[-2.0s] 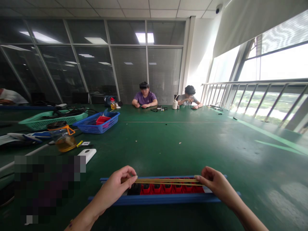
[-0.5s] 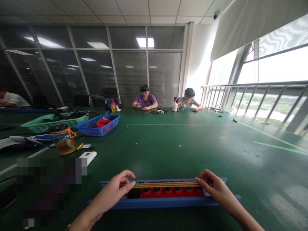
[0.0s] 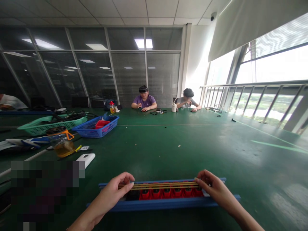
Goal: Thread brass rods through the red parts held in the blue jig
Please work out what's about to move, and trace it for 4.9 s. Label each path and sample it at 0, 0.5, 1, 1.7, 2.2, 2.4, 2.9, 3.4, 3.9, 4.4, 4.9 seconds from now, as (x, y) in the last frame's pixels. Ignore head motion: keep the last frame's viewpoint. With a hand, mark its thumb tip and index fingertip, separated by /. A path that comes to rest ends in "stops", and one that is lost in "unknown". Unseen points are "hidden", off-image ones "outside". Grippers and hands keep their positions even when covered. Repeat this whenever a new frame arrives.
thin brass rod: (163, 183) (162, 184) (160, 183) (158, 164) (161, 165) stops
thin brass rod: (163, 185) (162, 186) (160, 187) (159, 186) (160, 186) (160, 185) (164, 179) (161, 167) stops
thin brass rod: (163, 188) (162, 188) (159, 189) (158, 188) (159, 189) (158, 188) (158, 187) (158, 187) (158, 187) (165, 179) (160, 174)
left hand: (134, 182)/(134, 182) (132, 181)/(131, 187) (130, 183)/(129, 186) (133, 163)/(133, 165) (136, 164)/(138, 165) (137, 178)/(138, 181) (138, 177)/(136, 182) (137, 166)/(136, 170) (143, 165)/(141, 169) (146, 177)/(144, 183) (142, 174)/(138, 176)
right hand: (197, 180)/(198, 181) (197, 178)/(197, 183) (196, 180)/(197, 184) (197, 179)/(203, 185) (196, 182)/(203, 189) (196, 181)/(203, 188) (199, 175)/(203, 183) (197, 178)/(201, 184) (196, 182)/(205, 191) (202, 172)/(204, 182) (204, 169)/(200, 170)

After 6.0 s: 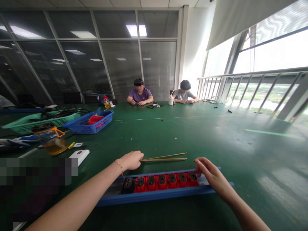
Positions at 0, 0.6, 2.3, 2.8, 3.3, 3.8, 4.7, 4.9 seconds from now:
thin brass rod: (160, 157) (159, 164) (157, 175) stops
thin brass rod: (159, 159) (159, 165) (156, 176) stops
thin brass rod: (159, 160) (160, 166) (154, 178) (155, 179) stops
right hand: (197, 162)/(195, 163) (204, 159)/(195, 156) (190, 169)/(194, 172) stops

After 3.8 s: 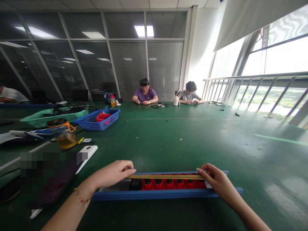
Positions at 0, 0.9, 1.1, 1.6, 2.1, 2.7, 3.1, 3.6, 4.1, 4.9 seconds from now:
thin brass rod: (164, 176) (164, 175) (164, 175) (165, 175) (164, 171) (160, 160) (163, 159) (165, 159) stops
thin brass rod: (164, 177) (164, 177) (164, 177) (165, 177) (163, 178) (162, 177) (163, 176) (177, 158) (166, 158) (166, 159)
left hand: (136, 169)/(131, 177) (134, 174)/(127, 180) (134, 177)/(128, 183) (134, 174)/(129, 181) (134, 167)/(137, 171) (135, 157)/(135, 159) (140, 160)/(139, 162) (141, 158)/(140, 160) (142, 156)/(140, 159) (143, 159)/(141, 160)
right hand: (198, 170)/(201, 175) (198, 170)/(202, 175) (198, 170)/(201, 175) (198, 170)/(200, 175) (199, 170)/(199, 174) (204, 174)/(206, 181) (206, 171)/(207, 177) (210, 152)/(211, 158) (194, 153)/(194, 157) (195, 161)/(194, 163)

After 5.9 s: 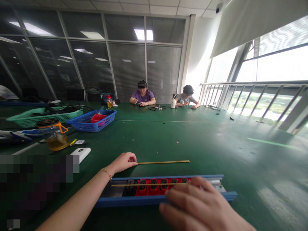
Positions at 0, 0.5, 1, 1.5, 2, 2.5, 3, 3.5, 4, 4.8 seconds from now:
thin brass rod: (162, 162) (161, 162) (162, 162) (161, 162) (161, 162) (161, 165) (161, 158) (162, 169) (160, 179) (160, 180)
thin brass rod: (162, 162) (161, 163) (162, 163) (161, 163) (161, 163) (161, 165) (161, 158) (162, 170) (160, 181) (160, 182)
thin brass rod: (157, 184) (157, 184) (162, 176) (161, 165) (161, 163) (161, 165) (161, 159) (162, 172) (160, 183) (160, 185)
left hand: (138, 163)/(136, 164) (139, 163)/(136, 164) (138, 163)/(135, 164) (138, 156)/(135, 163) (137, 164)/(137, 164) (134, 164)/(136, 166) (139, 161)/(139, 162) (139, 168)/(138, 170) (128, 177)/(126, 178) (128, 182)/(129, 181)

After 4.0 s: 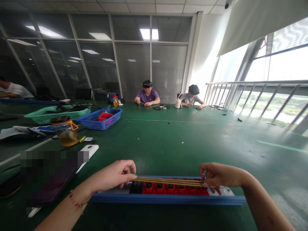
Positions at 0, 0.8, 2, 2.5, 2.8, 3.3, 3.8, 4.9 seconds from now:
thin brass rod: (167, 179) (167, 179) (164, 156) (161, 151) (162, 155) (165, 157) stops
thin brass rod: (167, 181) (168, 182) (165, 183) (165, 183) (165, 183) (164, 179) (170, 160) (165, 157)
left hand: (136, 175)/(134, 175) (136, 180)/(137, 179) (132, 154)/(134, 154) (138, 152)/(138, 154) (140, 156)/(141, 158) (140, 157)/(141, 158) (141, 156)/(140, 158) (144, 158)/(142, 159)
right hand: (205, 185)/(205, 181) (204, 186)/(206, 181) (208, 167)/(204, 162) (209, 178)/(210, 180) (206, 184)/(211, 191) (205, 179)/(209, 182) (209, 157)/(207, 162) (195, 162)/(191, 161)

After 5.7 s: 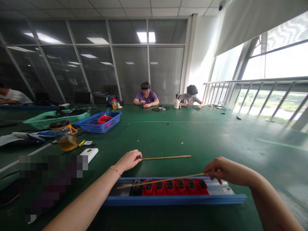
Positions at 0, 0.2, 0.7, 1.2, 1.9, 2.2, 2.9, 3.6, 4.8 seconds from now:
thin brass rod: (164, 157) (164, 157) (164, 157) (164, 157) (163, 157) (162, 156) (166, 160) (168, 178) (170, 180)
thin brass rod: (164, 158) (164, 158) (164, 158) (164, 158) (163, 158) (163, 157) (166, 160) (168, 180) (171, 183)
thin brass rod: (163, 180) (168, 169) (165, 161) (164, 159) (163, 160) (163, 158) (166, 161) (168, 180) (170, 184)
left hand: (142, 159)/(141, 160) (142, 159)/(141, 160) (144, 160)/(143, 160) (144, 160)/(144, 160) (141, 161)/(144, 162) (141, 159)/(143, 161) (145, 159)/(147, 161) (133, 183)/(138, 177) (132, 184)/(131, 185)
right hand: (207, 175)/(208, 181) (212, 165)/(207, 166) (196, 161)/(193, 162) (192, 164)/(186, 156) (192, 166)/(187, 158) (192, 166)/(187, 155) (195, 165)/(194, 169) (213, 184)/(210, 185) unknown

